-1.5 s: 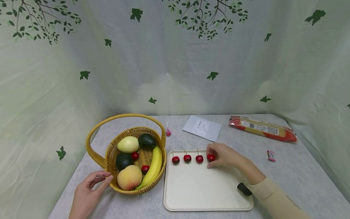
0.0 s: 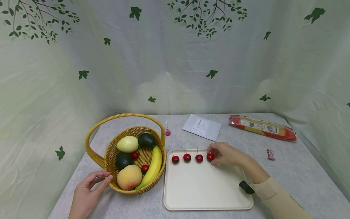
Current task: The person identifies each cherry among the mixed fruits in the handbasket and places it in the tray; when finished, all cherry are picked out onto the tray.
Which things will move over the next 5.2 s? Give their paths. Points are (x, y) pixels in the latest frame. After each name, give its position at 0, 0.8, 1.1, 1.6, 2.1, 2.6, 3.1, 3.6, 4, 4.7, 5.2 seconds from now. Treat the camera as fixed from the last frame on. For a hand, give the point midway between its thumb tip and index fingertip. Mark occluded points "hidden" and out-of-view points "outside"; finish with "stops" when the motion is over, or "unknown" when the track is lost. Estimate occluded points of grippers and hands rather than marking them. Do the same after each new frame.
right hand: (204, 159) (204, 157) (195, 150) (160, 157) (137, 160) (133, 165) (137, 170) (137, 169) (136, 168) stops

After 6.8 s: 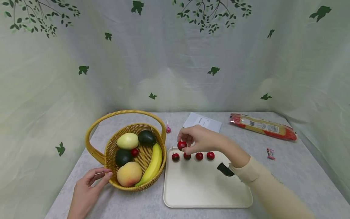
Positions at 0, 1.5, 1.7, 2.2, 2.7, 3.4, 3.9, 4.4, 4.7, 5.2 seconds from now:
red cherry: (182, 145) (220, 153) stops
right hand: (177, 147) (213, 154) (214, 154) (213, 151) (185, 147) (141, 151) (127, 150) (124, 153) (124, 155) (128, 157)

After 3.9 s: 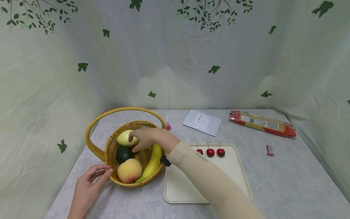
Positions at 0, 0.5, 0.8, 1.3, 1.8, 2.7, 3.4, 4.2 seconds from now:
red cherry: hidden hidden hidden hidden hidden (139, 146) (162, 144) (215, 142)
right hand: (127, 147) (125, 151) (124, 153) (128, 155) (132, 156) (135, 151) (156, 148) (208, 144)

